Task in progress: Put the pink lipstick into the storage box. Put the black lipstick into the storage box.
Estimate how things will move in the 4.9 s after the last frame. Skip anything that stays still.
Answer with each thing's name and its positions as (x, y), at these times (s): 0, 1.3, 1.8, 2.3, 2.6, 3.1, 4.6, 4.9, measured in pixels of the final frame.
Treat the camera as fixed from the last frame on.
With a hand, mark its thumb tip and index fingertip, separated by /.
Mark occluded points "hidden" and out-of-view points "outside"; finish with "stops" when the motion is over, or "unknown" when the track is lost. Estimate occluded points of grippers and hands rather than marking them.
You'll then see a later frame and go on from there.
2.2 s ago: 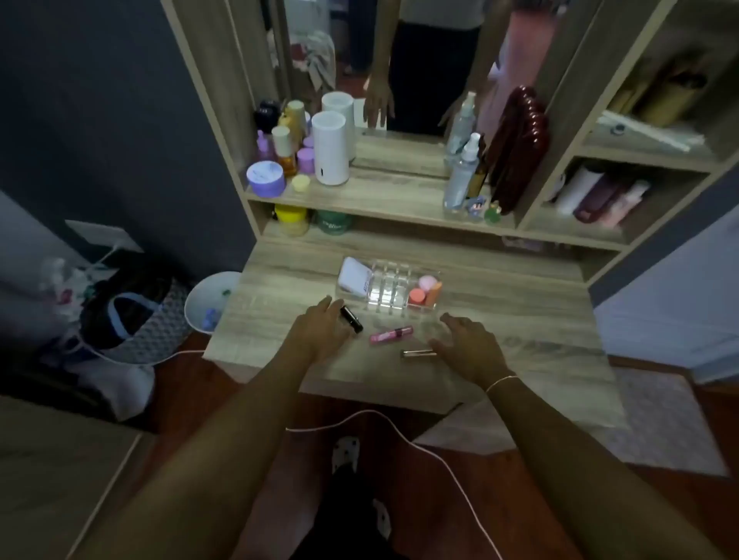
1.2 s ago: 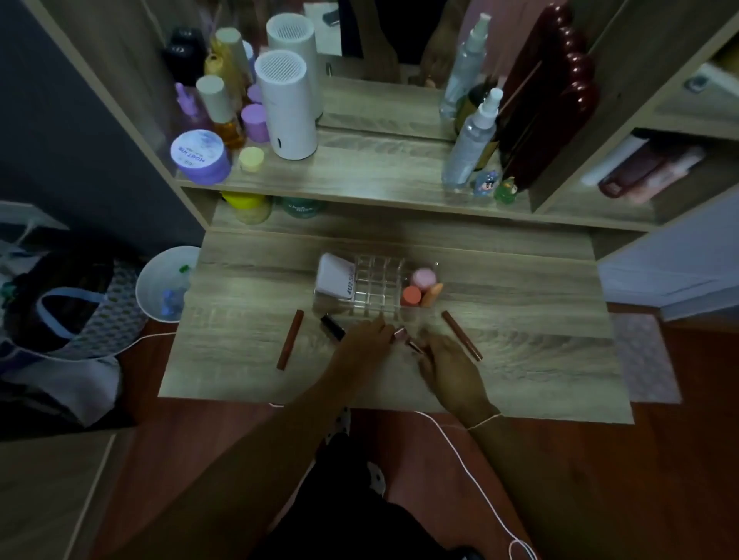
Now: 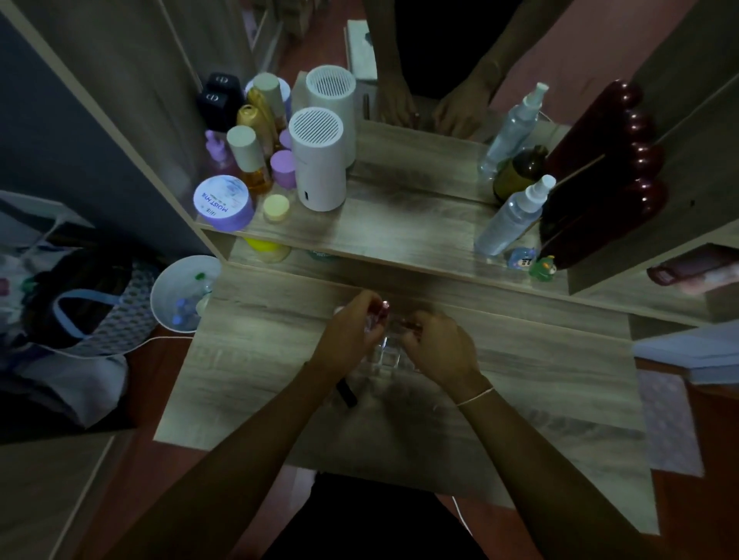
black lipstick: (346, 394) (346, 394) (346, 394) (339, 387) (335, 385) (378, 372) (415, 326) (413, 326)
slim brown lipstick: (295, 392) (295, 392) (295, 392) (300, 379) (299, 376) (312, 347) (374, 330) (374, 329)
left hand: (386, 324)/(384, 310) (384, 323)/(378, 301) (311, 341)/(301, 320) (310, 390)/(300, 362) (304, 382)/(302, 357) (325, 345)/(323, 316) (376, 337)/(379, 324) (374, 339)/(375, 322)
right hand: (405, 332)/(408, 327) (392, 334)/(399, 313) (380, 378)/(386, 358) (334, 393)/(340, 371) (331, 385)/(329, 359) (375, 376)/(374, 355) (415, 338)/(416, 322) (418, 335)/(421, 318)

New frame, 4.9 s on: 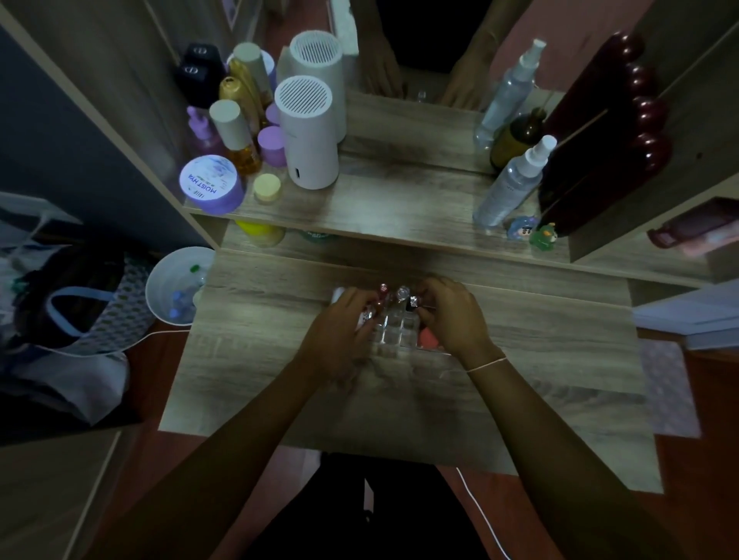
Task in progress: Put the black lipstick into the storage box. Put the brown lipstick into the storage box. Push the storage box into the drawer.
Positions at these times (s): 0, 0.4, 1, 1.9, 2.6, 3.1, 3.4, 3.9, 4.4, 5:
slim brown lipstick: (479, 383) (479, 383) (476, 377) (437, 359) (407, 327) (403, 318) (401, 314) stops
left hand: (375, 317)/(375, 300) (386, 343)/(391, 308) (402, 400)/(407, 358) (368, 379)/(363, 339) (356, 386)/(353, 350) (363, 397)/(359, 358) (362, 397)/(358, 361) (371, 377)/(370, 334) (364, 359)/(358, 315) (328, 374)/(307, 327)
right hand: (419, 312)/(422, 294) (495, 310)/(493, 293) (470, 392)/(478, 375) (436, 368)/(438, 359) (397, 326)/(403, 324) (400, 333)/(396, 320) (399, 327)/(400, 318) (424, 331)/(423, 301) (421, 309)/(418, 291) (452, 374)/(475, 343)

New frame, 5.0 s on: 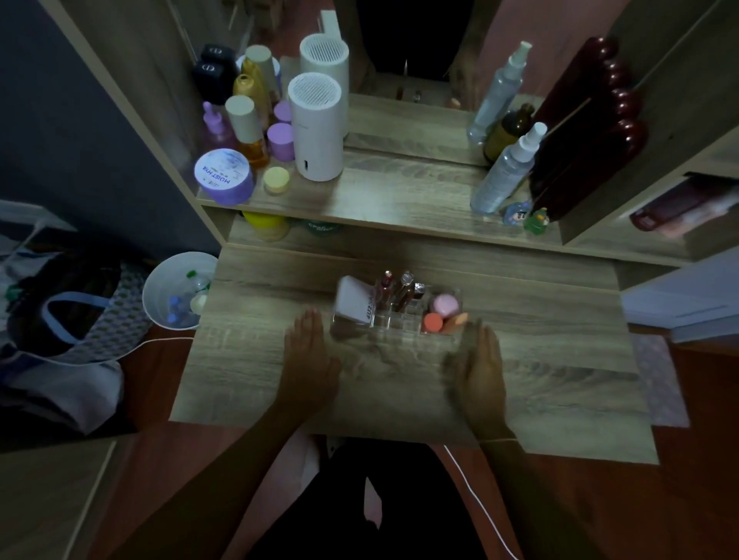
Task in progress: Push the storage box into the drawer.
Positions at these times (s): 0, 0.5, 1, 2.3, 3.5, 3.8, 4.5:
clear plastic storage box: (398, 308) (398, 308) (398, 308) (497, 309) (545, 303) stops
left hand: (337, 359)/(314, 315) (347, 364)/(326, 318) (350, 366)/(332, 322) (458, 365)/(435, 318) (510, 356)/(492, 314) (511, 354)/(494, 311) (501, 362)/(482, 320)
right hand: (456, 355)/(476, 325) (448, 375)/(462, 332) (437, 370)/(460, 335) (535, 362)/(553, 338) (588, 353)/(607, 328) (588, 352)/(608, 326) (572, 368)/(599, 352)

